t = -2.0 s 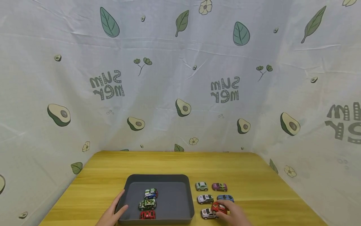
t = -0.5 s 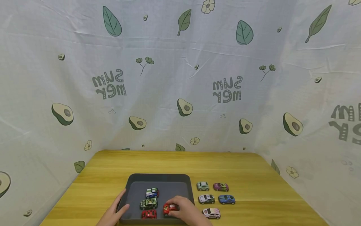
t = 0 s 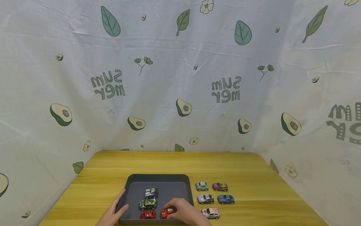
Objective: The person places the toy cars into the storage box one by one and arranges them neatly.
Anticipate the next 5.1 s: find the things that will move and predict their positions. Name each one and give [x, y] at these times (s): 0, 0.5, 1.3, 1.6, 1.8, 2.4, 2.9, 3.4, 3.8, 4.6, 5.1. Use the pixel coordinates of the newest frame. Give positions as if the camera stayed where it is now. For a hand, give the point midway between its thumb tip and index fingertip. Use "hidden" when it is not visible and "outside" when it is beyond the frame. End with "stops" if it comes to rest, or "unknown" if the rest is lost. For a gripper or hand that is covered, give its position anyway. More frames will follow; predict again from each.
blue toy car: [226, 200] [226, 200] [226, 200] [226, 200] [226, 200] [226, 199] [226, 199] [217, 194] [203, 191] [174, 196] [168, 200]
right hand: [171, 217] [172, 211] [219, 192] [230, 193] [231, 195] [230, 201] [230, 201] [223, 195] [207, 195] [177, 199] [173, 203]

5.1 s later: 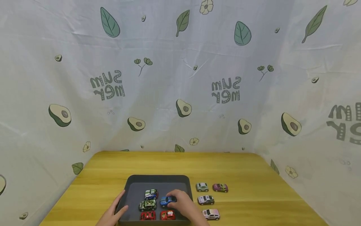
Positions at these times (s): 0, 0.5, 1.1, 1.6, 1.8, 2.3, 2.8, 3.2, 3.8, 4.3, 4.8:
purple and green toy car: [220, 188] [220, 188] [220, 188] [220, 188] [220, 188] [220, 188] [220, 187] [220, 188] [217, 187] [208, 185] [195, 183]
right hand: [172, 204] [172, 206] [185, 193] [208, 188] [216, 187] [224, 188] [225, 189] [226, 191] [222, 189] [213, 188] [199, 185]

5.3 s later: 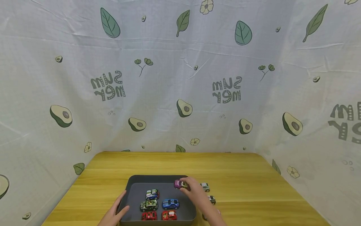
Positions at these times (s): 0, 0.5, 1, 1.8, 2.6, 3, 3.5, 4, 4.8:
purple and green toy car: [182, 185] [174, 190] [172, 192] stops
white and pink toy car: [205, 217] [205, 217] [205, 217] [205, 217] [205, 217] [205, 217] [205, 217] [205, 217] [213, 217]
right hand: [186, 188] [178, 193] [176, 195] [176, 195] [185, 190] [192, 194] [203, 203] [214, 215] [217, 219]

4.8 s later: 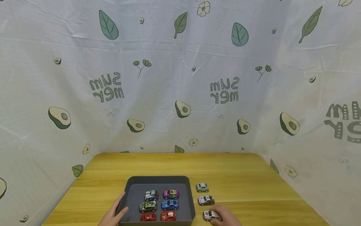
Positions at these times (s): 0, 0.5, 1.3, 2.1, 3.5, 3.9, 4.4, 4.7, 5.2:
white and pink toy car: [212, 216] [210, 210] [188, 204] [183, 213] stops
white and black toy car: [206, 200] [206, 200] [206, 200] [206, 200] [206, 200] [206, 199] [208, 201] [205, 197] [193, 193]
right hand: [216, 218] [213, 213] [192, 209] [187, 216] [205, 199] [211, 203] [212, 205] [208, 201] [197, 197]

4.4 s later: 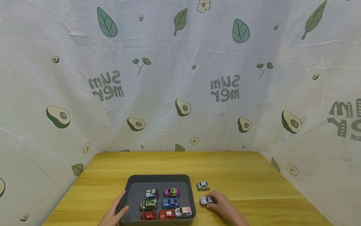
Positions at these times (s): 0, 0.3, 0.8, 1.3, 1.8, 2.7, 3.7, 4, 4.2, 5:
white and black toy car: [208, 201] [205, 196] [194, 193] [188, 198] [183, 201] stops
pale green toy car: [203, 186] [203, 186] [203, 186] [203, 186] [203, 186] hidden [202, 186] [203, 187] [204, 189] [194, 181]
right hand: [212, 204] [209, 200] [197, 196] [192, 201] [188, 205] [193, 189] [208, 187] [208, 190] [209, 191] [198, 183]

